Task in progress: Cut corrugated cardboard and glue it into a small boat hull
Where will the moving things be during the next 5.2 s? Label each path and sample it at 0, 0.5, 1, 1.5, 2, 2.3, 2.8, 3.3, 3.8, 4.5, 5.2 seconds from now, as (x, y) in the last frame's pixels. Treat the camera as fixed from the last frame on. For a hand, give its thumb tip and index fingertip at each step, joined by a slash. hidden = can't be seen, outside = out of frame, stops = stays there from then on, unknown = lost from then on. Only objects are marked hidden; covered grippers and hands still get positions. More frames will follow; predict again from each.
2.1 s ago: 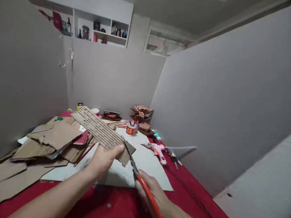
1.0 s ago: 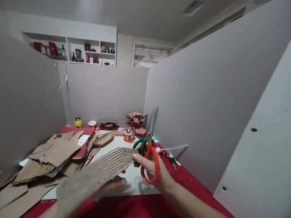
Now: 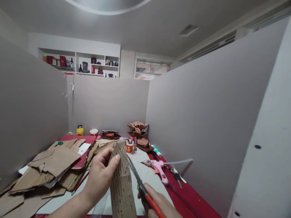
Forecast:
corrugated cardboard strip: (122, 183) (122, 184) (121, 186) (122, 188) (122, 189) (123, 193) (125, 195) (123, 199) (124, 217) outside outside
scissors with orange and green handles: (142, 188) (140, 189) (140, 189) (139, 191) (140, 193) (140, 193) (141, 196) (140, 194) (139, 184) (190, 201) (163, 205)
left hand: (121, 154)/(122, 157) (123, 158)/(124, 162) (124, 160)/(124, 164) (124, 161)/(125, 165) (121, 157)/(122, 167) (125, 162)/(124, 174) (127, 164)/(124, 176) (128, 168)/(126, 179) (130, 170)/(126, 184) (132, 179)/(131, 173) (148, 214)/outside
right hand: (143, 211)/(140, 203) (143, 208)/(138, 205) (144, 205)/(138, 206) (139, 207)/(135, 210) (141, 208)/(139, 215) (139, 208)/(134, 208) (142, 211)/outside (139, 205)/outside (130, 203)/(130, 207) outside/(170, 215) outside

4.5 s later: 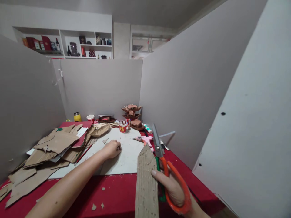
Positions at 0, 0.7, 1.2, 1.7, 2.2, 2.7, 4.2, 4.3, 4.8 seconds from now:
corrugated cardboard strip: (147, 185) (120, 190) (128, 199) (97, 155) (95, 173) (109, 138) (91, 136) (91, 136) (92, 138)
scissors with orange and green handles: (161, 157) (139, 160) (148, 151) (137, 146) (129, 142) (131, 136) (123, 158) stops
left hand: (124, 151)/(123, 147) (124, 166)/(124, 171) (134, 189)/(135, 194) (99, 154)/(99, 157) (95, 169)/(93, 176) (91, 138)/(92, 134) (103, 140)/(104, 143) (103, 140)/(104, 144) (102, 142)/(103, 145)
right hand: (150, 169)/(147, 168) (130, 173)/(131, 176) (136, 161)/(136, 164) unknown

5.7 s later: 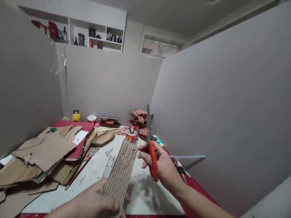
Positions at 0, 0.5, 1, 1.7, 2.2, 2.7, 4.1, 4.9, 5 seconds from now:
corrugated cardboard strip: (122, 173) (126, 207) outside stops
scissors with orange and green handles: (151, 145) (134, 150) (135, 161) (133, 165) (138, 164) stops
red pencil: (79, 172) hidden hidden (101, 174) (152, 187) (148, 177) (146, 179) (130, 185) (129, 182)
left hand: (116, 208)/(124, 196) (102, 157)/(101, 162) (91, 168)/(89, 161) (103, 165)/(104, 151) (112, 153)/(111, 150) unknown
right hand: (139, 152)/(142, 150) (129, 166)/(134, 161) (138, 167)/(141, 169) (133, 169)/(131, 158) (143, 183)/(136, 176) (141, 179)/(133, 172) (140, 179)/(134, 171) (127, 209)/(123, 184) (127, 202)/(124, 179)

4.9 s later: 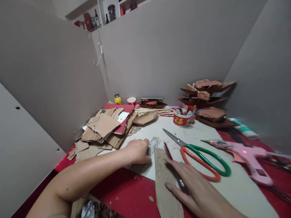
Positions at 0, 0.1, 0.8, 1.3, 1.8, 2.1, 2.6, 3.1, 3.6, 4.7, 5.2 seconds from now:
corrugated cardboard strip: (166, 185) (166, 185) (166, 185) (166, 185) (166, 185) (166, 185) (165, 182) (167, 172) stops
scissors with orange and green handles: (189, 148) (189, 148) (184, 144) (186, 144) stops
red pencil: (173, 163) (172, 160) (193, 138) (197, 136) (203, 151) (209, 155) (232, 147) (189, 151) (192, 151) (182, 155) (181, 152)
clear plastic ruler: (151, 149) (148, 147) (149, 149) (148, 150) (132, 144) (163, 147) (208, 164) (177, 163) (159, 158) (160, 162) (162, 159)
left hand: (149, 160)/(146, 147) (147, 159)/(147, 149) (143, 164)/(145, 154) (138, 167)/(144, 153) (132, 148)/(135, 131) (163, 158)/(158, 134) (167, 208)/(174, 176) (162, 162)/(171, 148) (162, 176)/(170, 151) (160, 181)/(168, 159) (163, 175)/(170, 175)
right hand: (169, 181)/(165, 161) (170, 176)/(166, 156) (195, 153)/(185, 144) (193, 152)/(186, 142) (196, 154)/(189, 147) (204, 149)/(190, 147) (217, 141)/(213, 145) (175, 154)/(172, 146) (181, 162)/(177, 146) (181, 171)/(171, 150) (180, 168)/(169, 148)

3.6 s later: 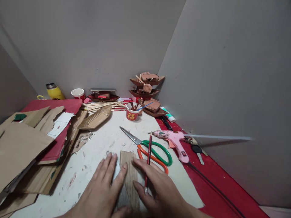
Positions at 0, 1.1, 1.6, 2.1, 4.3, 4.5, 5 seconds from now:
red pencil: (148, 163) (139, 168) (138, 165) (139, 167) hidden (152, 165) (144, 153)
clear plastic ruler: (116, 179) (117, 181) (119, 178) hidden hidden (121, 157) (100, 140)
left hand: (122, 205)/(128, 167) outside/(126, 176) (123, 214)/(130, 205) unknown
right hand: (140, 181)/(135, 162) (140, 189)/(128, 167) (139, 185)/(127, 167) (136, 186)/(128, 166) unknown

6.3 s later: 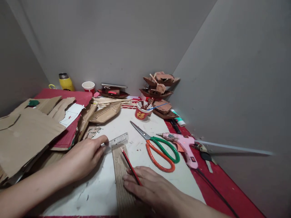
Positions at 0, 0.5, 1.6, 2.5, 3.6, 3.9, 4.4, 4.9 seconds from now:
corrugated cardboard strip: (124, 183) (131, 178) stops
red pencil: (132, 168) (134, 168) (135, 171) (150, 164) (153, 147) (153, 147) (153, 150) (151, 150)
clear plastic ruler: (114, 143) (115, 141) (121, 143) stops
left hand: (106, 148)/(108, 150) (106, 145)/(108, 149) (117, 146)/(120, 141) (117, 147)/(120, 141) (115, 147)/(119, 143) stops
right hand: (140, 208)/(125, 187) (140, 194)/(126, 187) (138, 188)/(134, 189) (154, 196)/(142, 174) (145, 140)/(141, 139) (137, 144)/(137, 145) (132, 146)/(134, 151) (131, 147)/(132, 153)

